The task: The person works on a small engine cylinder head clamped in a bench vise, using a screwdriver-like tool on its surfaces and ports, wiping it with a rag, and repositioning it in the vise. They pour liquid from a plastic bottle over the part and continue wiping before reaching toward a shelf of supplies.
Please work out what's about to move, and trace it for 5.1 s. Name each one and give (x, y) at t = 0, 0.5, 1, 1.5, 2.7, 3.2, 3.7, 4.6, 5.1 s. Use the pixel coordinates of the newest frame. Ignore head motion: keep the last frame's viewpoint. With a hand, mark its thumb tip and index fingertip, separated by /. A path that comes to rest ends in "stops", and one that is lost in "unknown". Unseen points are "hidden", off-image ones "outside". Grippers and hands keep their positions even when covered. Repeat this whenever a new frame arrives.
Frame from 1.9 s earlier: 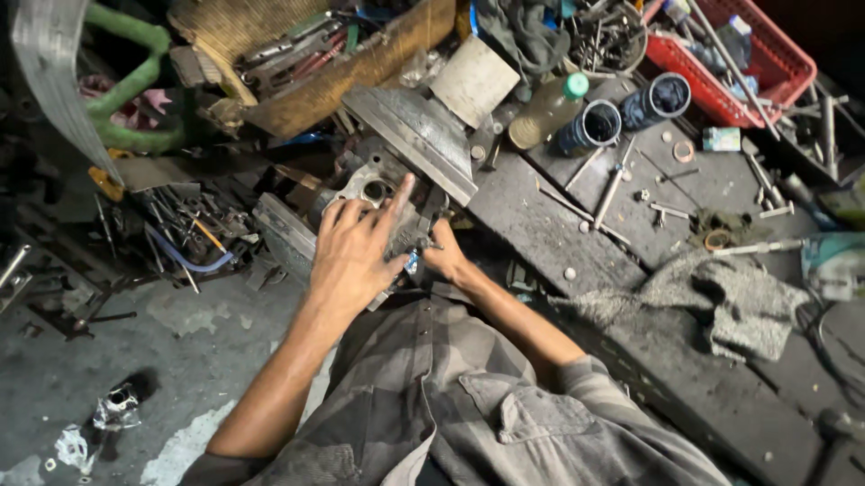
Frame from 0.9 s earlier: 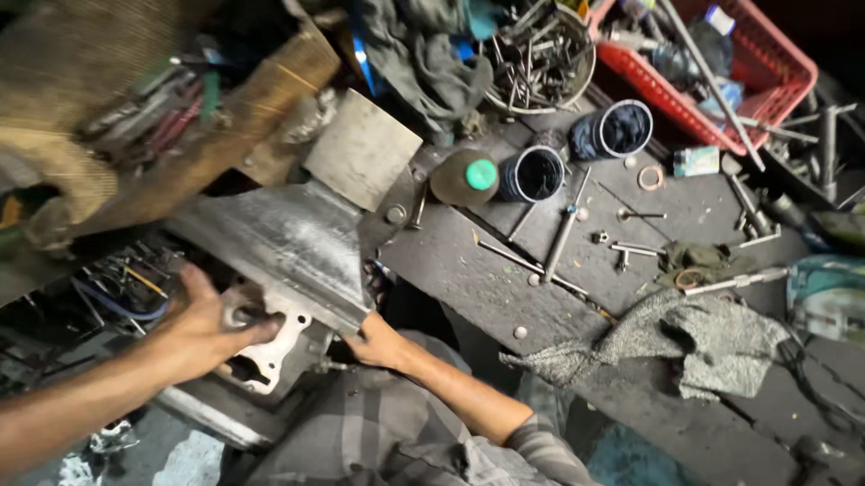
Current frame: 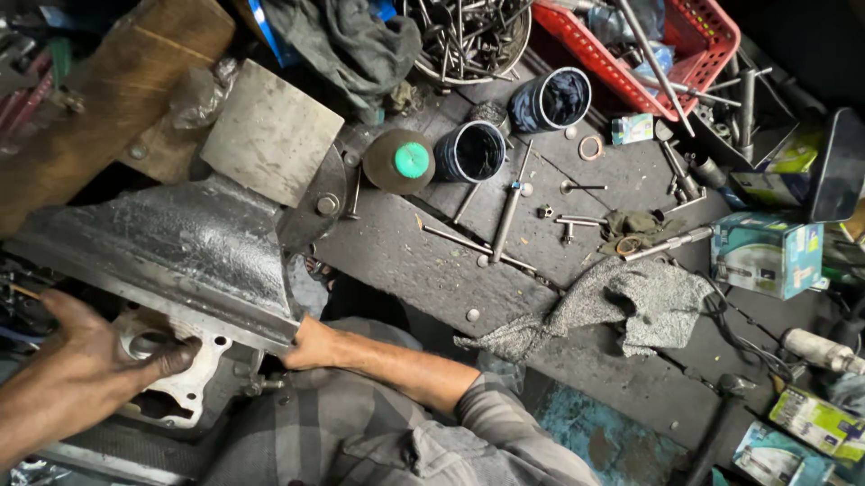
left hand: (187, 352)/(65, 295) (190, 341)/(154, 307) (186, 349)/(163, 305) (169, 366)/(53, 296) (192, 339)/(42, 281) (210, 331)/(98, 271) (225, 320)/(79, 248) (231, 306)/(82, 240) (239, 304)/(79, 235)
right hand: (267, 350)/(236, 327) (278, 339)/(245, 315) (292, 334)/(265, 311) (277, 349)/(262, 343) (276, 345)/(238, 308) (281, 323)/(253, 299) (288, 299)/(278, 285) (280, 283)/(269, 285) (289, 274)/(287, 276)

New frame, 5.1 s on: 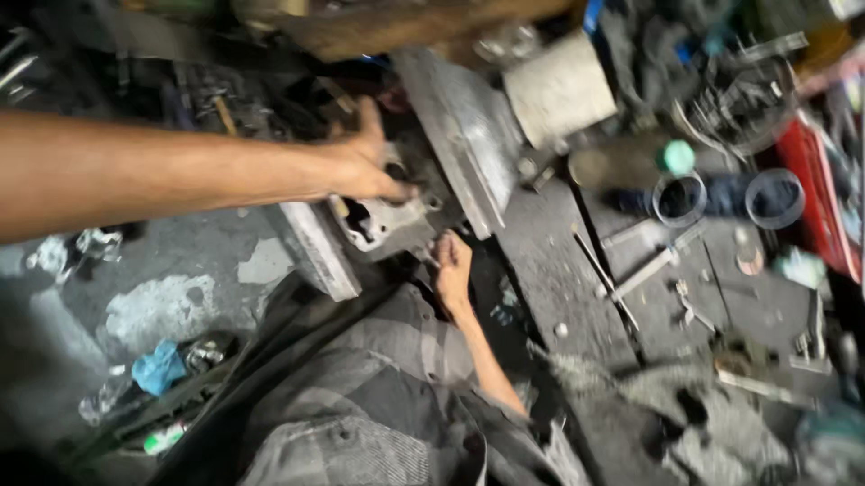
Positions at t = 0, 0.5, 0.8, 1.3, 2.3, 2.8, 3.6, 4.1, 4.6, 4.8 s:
left hand: (424, 200)/(360, 89) (427, 200)/(367, 84) (430, 200)/(372, 84) (443, 204)/(380, 69) (433, 194)/(379, 85) (436, 207)/(372, 82) (417, 202)/(377, 91) (419, 200)/(374, 91) (422, 198)/(389, 89) (418, 295)/(427, 278)
right hand: (436, 211)/(432, 212) (442, 223)/(433, 217) (440, 211)/(439, 200) (434, 215)/(438, 193) (428, 213)/(425, 193) (426, 214)/(432, 202) (429, 211)/(429, 216) (425, 206)/(420, 214) (444, 221)/(440, 206) (432, 231)/(439, 230)

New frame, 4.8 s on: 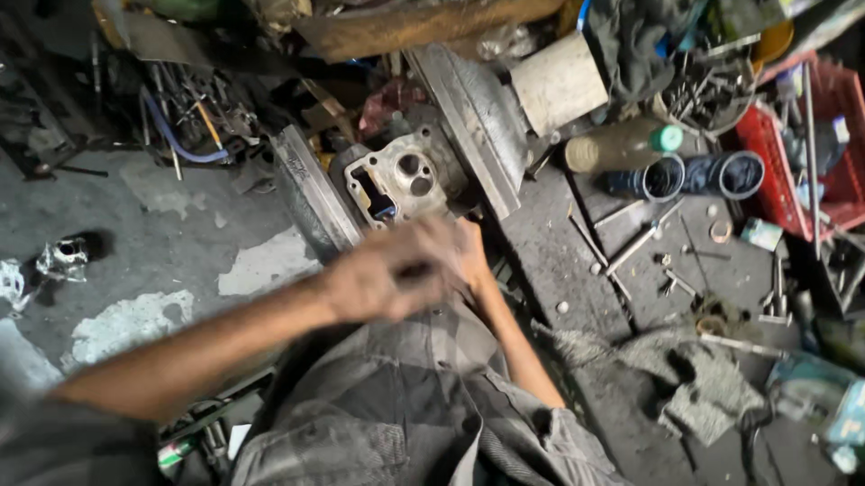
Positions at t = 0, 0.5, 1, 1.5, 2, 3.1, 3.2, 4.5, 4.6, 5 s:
left hand: (447, 274)/(454, 259) (440, 325)/(449, 318) (418, 329)/(430, 319) (411, 329)/(428, 314) (413, 259)/(423, 243) (410, 296)/(417, 287) (417, 296)/(425, 277) (424, 269)/(411, 250) (423, 268)/(409, 248) (429, 226)/(430, 201)
right hand: (435, 224)/(441, 223) (429, 235)/(432, 214) (421, 251)/(422, 229) (430, 244)/(434, 224) (439, 217)/(435, 213) (433, 237)/(436, 219) (436, 220)/(441, 197) (431, 183)/(431, 177) (432, 181)/(432, 181) (426, 178)/(415, 183)

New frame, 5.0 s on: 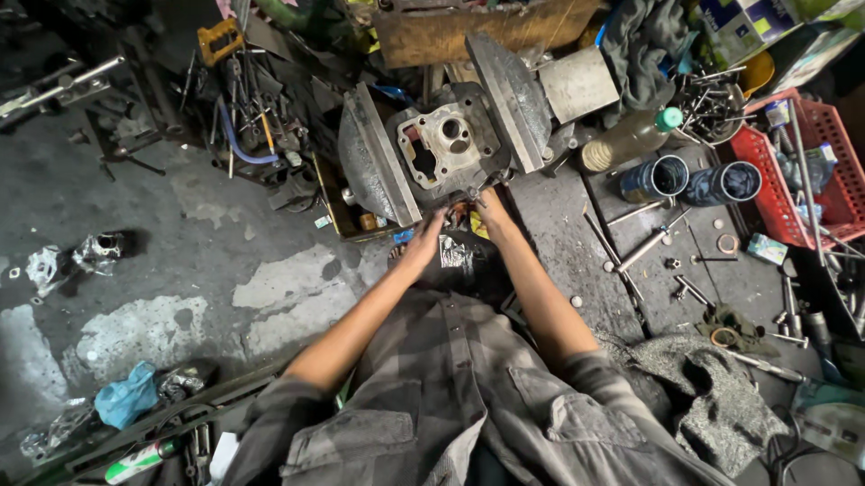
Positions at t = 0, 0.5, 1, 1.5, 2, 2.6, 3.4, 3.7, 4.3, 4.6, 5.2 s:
plastic bottle of brownish liquid with green cap: (627, 140) (627, 140) (627, 140) (627, 140) (627, 140) (627, 140) (627, 140) (635, 135) (542, 228) (539, 230) (555, 195)
left hand: (457, 207)/(458, 195) (470, 197)/(470, 196) (475, 213)/(472, 202) (470, 207)/(473, 204) (467, 206)/(472, 211) (470, 202)/(475, 208) (479, 216)/(470, 216) (478, 206)/(475, 205) (493, 220)/(485, 201) (494, 214)/(485, 188) (497, 210)/(489, 177)
right hand: (458, 170)/(447, 177) (460, 192)/(444, 195) (461, 199)/(443, 198) (461, 197)/(442, 214) (466, 191)/(446, 196) (456, 191)/(436, 201) (567, 178)/(590, 167) (613, 133)/(672, 114) (517, 218)/(543, 193) (506, 215)/(542, 195) (510, 195)/(528, 155)

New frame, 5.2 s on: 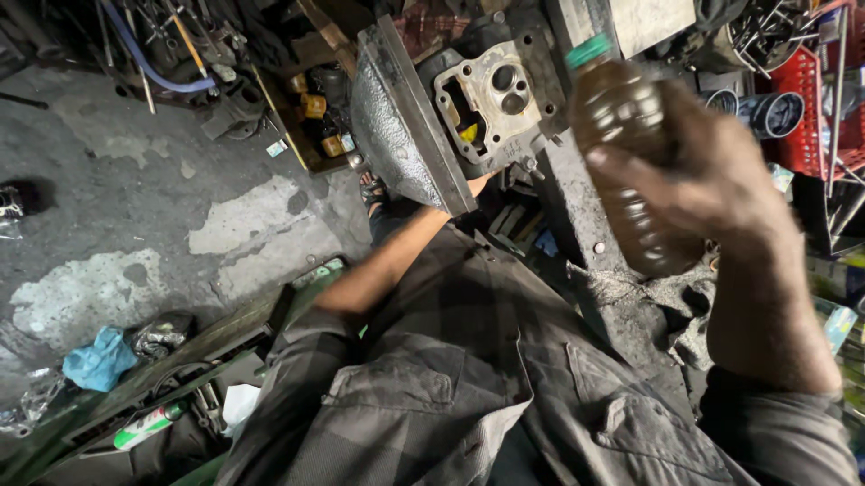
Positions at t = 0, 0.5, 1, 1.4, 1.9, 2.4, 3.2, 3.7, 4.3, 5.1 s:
plastic bottle of brownish liquid with green cap: (632, 162) (671, 148) (592, 178) (755, 83) (704, 61) (711, 54) stops
left hand: (518, 150)/(507, 109) (516, 150)/(498, 111) (513, 140)/(495, 111) (455, 130)/(473, 111) (488, 148)/(478, 121) (479, 137)/(463, 122) (465, 138)/(455, 135) (471, 139)/(463, 131) (472, 161)/(463, 153) (474, 164)/(470, 157)
right hand: (584, 168)/(600, 109) (621, 158)/(634, 85) (585, 162)/(596, 139) (759, 72)/(844, 22) (710, 63)/(821, 42) (508, 127)/(482, 122) (473, 116)/(437, 120) (472, 136)/(441, 141) stops

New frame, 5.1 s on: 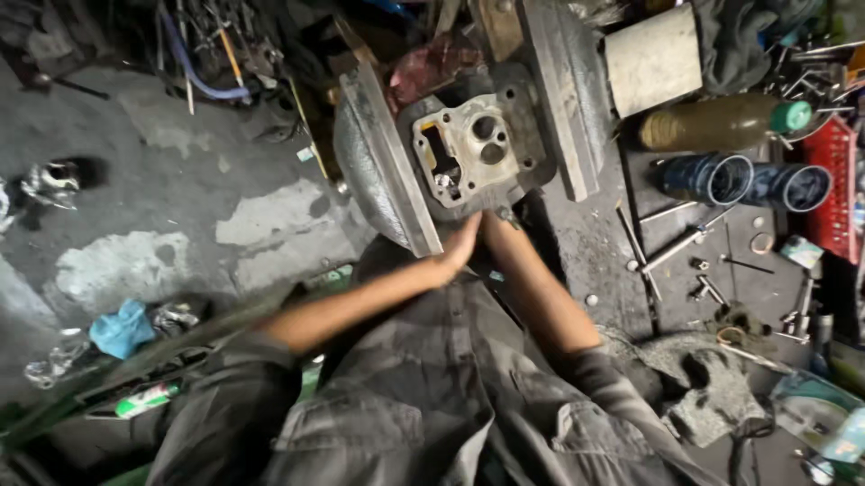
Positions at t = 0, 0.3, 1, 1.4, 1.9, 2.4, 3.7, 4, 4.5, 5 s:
left hand: (478, 198)/(478, 189) (475, 180)/(475, 171) (489, 150)/(493, 137) (492, 148)/(496, 131) (496, 153)/(498, 134) (654, 407)/(691, 378) outside unknown
right hand: (480, 171)/(450, 175) (483, 175)/(454, 178) (485, 154)/(456, 158) (487, 143)/(456, 148) (481, 152)/(455, 156) (513, 240)/(501, 222) (860, 345)/(849, 263) (858, 373)/(857, 289) (831, 395)/(850, 316) (816, 442)/(844, 365)

